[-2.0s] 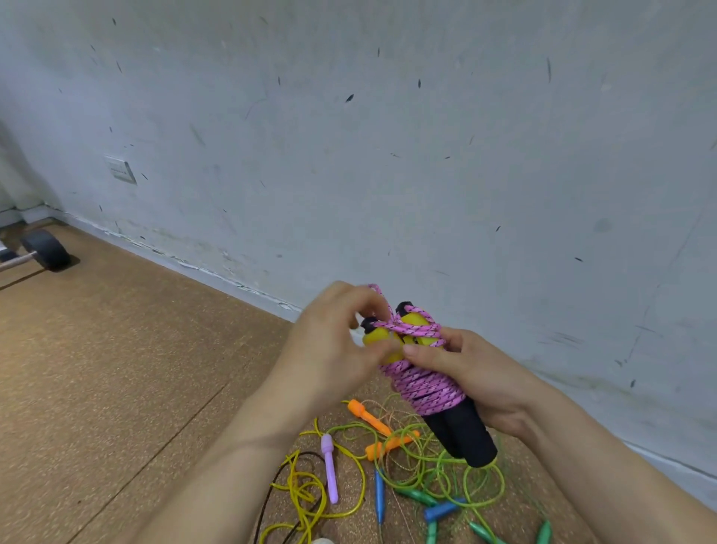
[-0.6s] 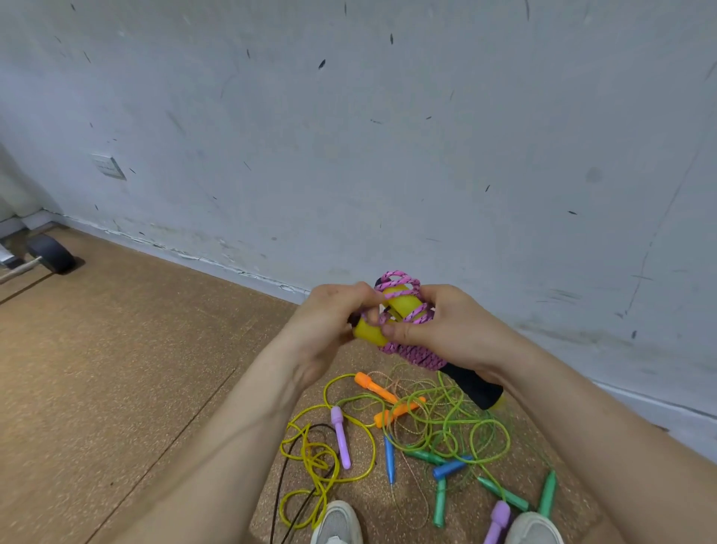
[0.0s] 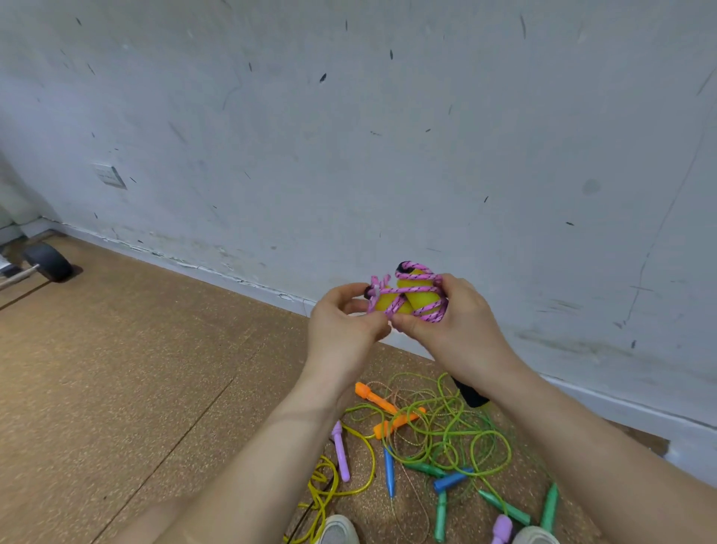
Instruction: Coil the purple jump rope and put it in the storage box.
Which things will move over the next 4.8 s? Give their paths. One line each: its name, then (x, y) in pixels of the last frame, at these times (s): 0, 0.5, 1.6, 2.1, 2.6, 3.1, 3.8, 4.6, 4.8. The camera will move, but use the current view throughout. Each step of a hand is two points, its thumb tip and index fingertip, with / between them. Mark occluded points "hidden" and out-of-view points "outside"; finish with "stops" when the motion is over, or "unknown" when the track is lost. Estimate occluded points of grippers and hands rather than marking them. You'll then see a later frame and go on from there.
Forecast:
purple braided jump rope with black and yellow handles: (414, 303) (416, 298) (370, 329) (376, 317) (384, 368) outside outside outside outside
left hand: (384, 319)/(370, 292) (387, 301)/(376, 303) (307, 255)/(311, 251) (397, 271)/(381, 256) (407, 239)/(413, 255) outside outside (685, 522)/(673, 521) (685, 522)/(677, 522)
right hand: (388, 315)/(410, 290) (394, 317)/(413, 288) (367, 365)/(384, 255) (388, 342)/(417, 238) (380, 377)/(441, 238) outside outside outside outside

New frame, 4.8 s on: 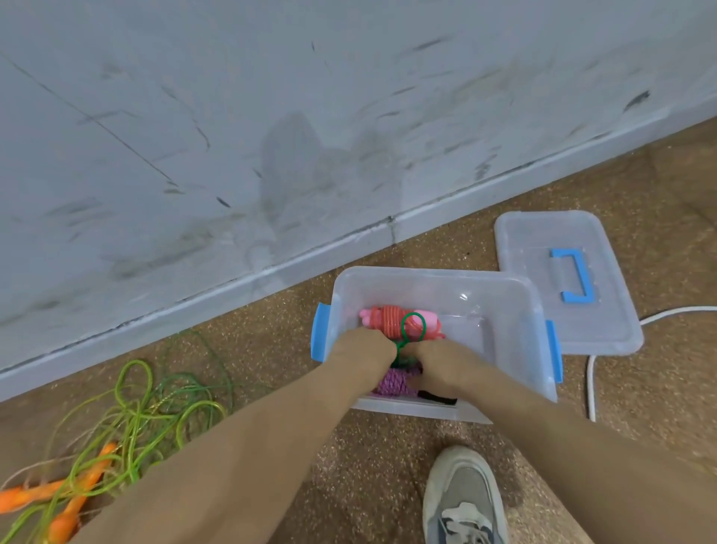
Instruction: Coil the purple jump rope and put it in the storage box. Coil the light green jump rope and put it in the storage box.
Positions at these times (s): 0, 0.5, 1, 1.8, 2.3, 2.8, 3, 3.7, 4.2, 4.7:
purple braided jump rope with black and yellow handles: (397, 382) (371, 410) hidden hidden hidden hidden hidden hidden hidden hidden
light green jump rope with lilac handles: (134, 426) (134, 426) (134, 426) (152, 433) (152, 428) outside hidden outside hidden hidden
yellow jump rope with orange handles: (58, 496) (58, 496) (58, 496) (58, 496) outside outside outside hidden hidden hidden
left hand: (369, 356)/(370, 354) (254, 401)/(282, 385) outside outside outside unknown
right hand: (408, 378)/(397, 361) (307, 352)/(301, 349) outside (133, 535)/(116, 494) (61, 446)/(45, 445) unknown

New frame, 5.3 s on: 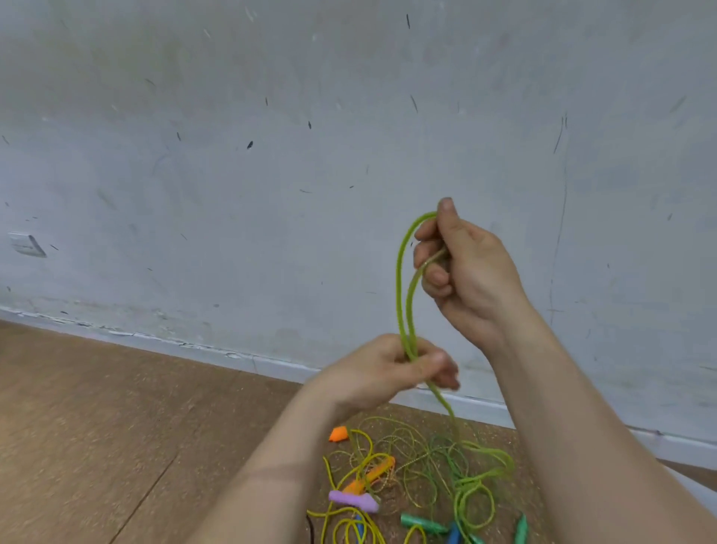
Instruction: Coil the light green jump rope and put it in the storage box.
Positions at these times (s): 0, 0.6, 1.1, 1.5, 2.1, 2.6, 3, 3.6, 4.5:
light green jump rope with lilac handles: (411, 325) (384, 318) (402, 349) (344, 358) (328, 326) (391, 340) (358, 367) (367, 338) (337, 373)
left hand: (444, 357)/(452, 362) (254, 265)/(278, 283) (380, 304)/(381, 341) (290, 268)/(313, 288) (288, 278)/(302, 296) (428, 352)/(401, 344) (328, 280)/(338, 295) (384, 381)/(385, 393) (283, 284)/(287, 289)
right hand: (445, 199)/(425, 234) (409, 339)/(419, 368) (423, 257)/(390, 288) (368, 369)/(366, 400) (417, 231)/(405, 245) (387, 141)/(375, 137) (365, 303)/(362, 303) (361, 208)/(350, 227) (319, 393)/(320, 403)

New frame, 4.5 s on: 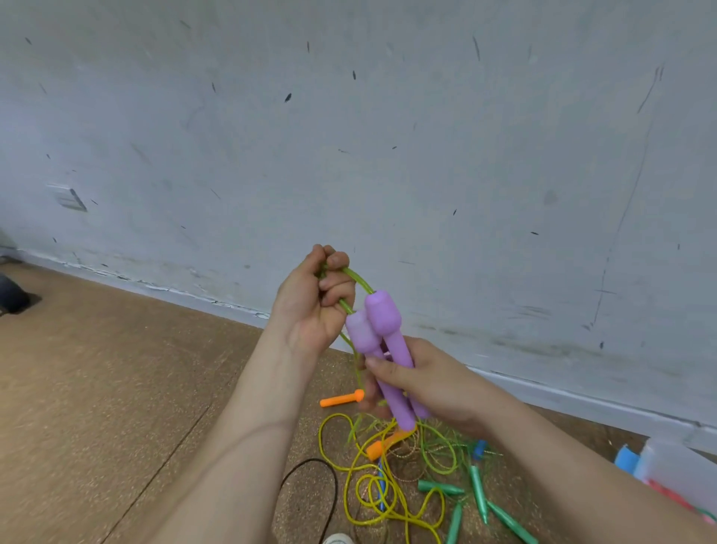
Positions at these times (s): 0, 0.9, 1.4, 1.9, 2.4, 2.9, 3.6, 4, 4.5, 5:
light green jump rope with lilac handles: (381, 342) (419, 338) (412, 333) (414, 341) (456, 301) (456, 374) (442, 409) (438, 402) (438, 289) (451, 293)
left hand: (326, 248)/(333, 253) (411, 304)/(413, 325) (399, 238)/(404, 281) (393, 258)/(379, 290) (412, 338)/(423, 319) (453, 375)/(443, 354) (428, 367)/(432, 371) (437, 365)/(416, 375) (431, 308)/(436, 332) (407, 371)/(426, 342)
right hand: (363, 361)/(363, 371) (389, 337)/(392, 364) (385, 347)/(384, 373) (401, 324)/(415, 373) (433, 324)/(452, 331) (475, 392)/(479, 392) (456, 372)/(465, 409) (458, 347)/(487, 400) (476, 263)/(466, 312) (471, 268)/(482, 293)

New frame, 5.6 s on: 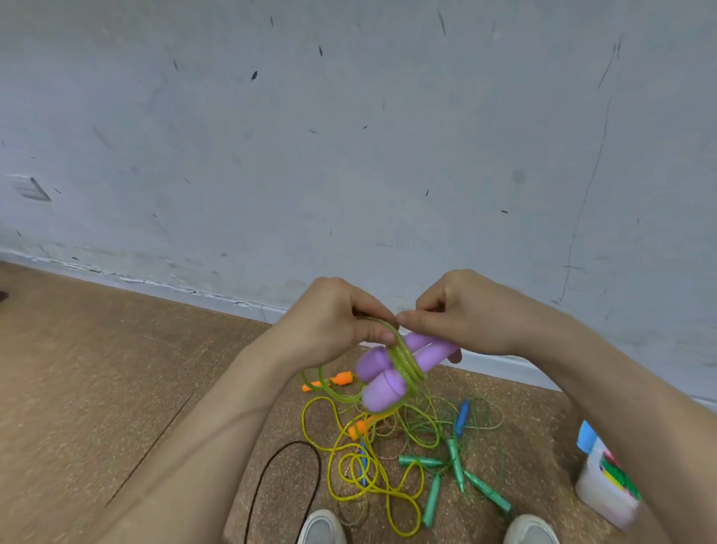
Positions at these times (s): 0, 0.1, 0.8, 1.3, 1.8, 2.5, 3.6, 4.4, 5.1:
light green jump rope with lilac handles: (401, 365) (401, 368) (396, 333) (407, 263) (417, 282) (427, 354) (429, 326) (416, 269) (427, 296)
left hand: (392, 336)/(399, 325) (391, 339)/(398, 333) (398, 321)/(401, 310) (424, 291)/(439, 302) (402, 323)/(422, 301) (414, 343)/(416, 340) (430, 289)/(436, 301) (422, 290)/(431, 317) (404, 328)/(416, 299)
right hand: (395, 312)/(430, 344) (393, 309)/(427, 347) (407, 278)/(429, 312) (447, 221)/(460, 265) (436, 234)/(451, 265) (420, 304)/(452, 316) (425, 264)/(457, 285) (450, 224)/(467, 244) (428, 246)/(443, 258)

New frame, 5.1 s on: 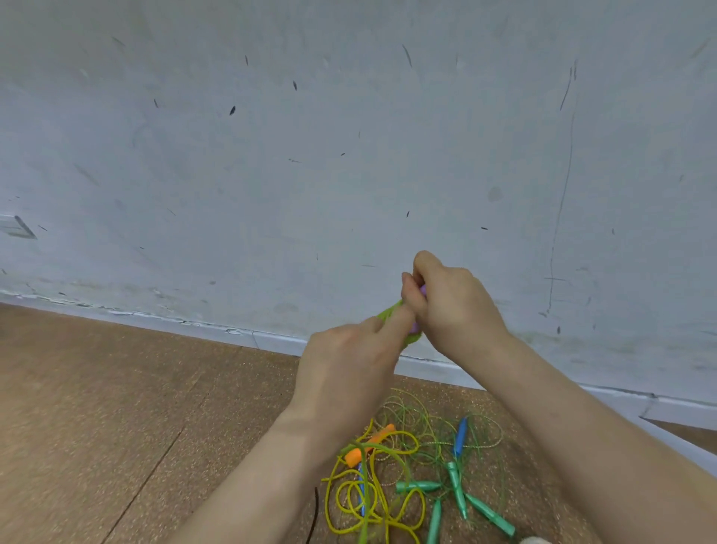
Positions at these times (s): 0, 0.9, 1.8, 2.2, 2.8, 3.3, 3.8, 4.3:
light green jump rope with lilac handles: (408, 321) (407, 372) (385, 316) (398, 312) (402, 339) (384, 370) (386, 326) (394, 328)
left hand: (386, 354)/(396, 325) (398, 325)/(401, 334) (411, 311)/(422, 310) (406, 411)/(408, 376) (409, 337)/(405, 344) (382, 329)/(391, 329) (394, 319)/(393, 321) (411, 400)/(404, 386)
right hand: (405, 270)/(421, 281) (390, 291)/(411, 318) (420, 248)/(435, 281) (445, 245)/(447, 275) (394, 293)/(410, 308) (377, 297)/(384, 324) (412, 254)/(420, 285) (424, 273)/(438, 291)

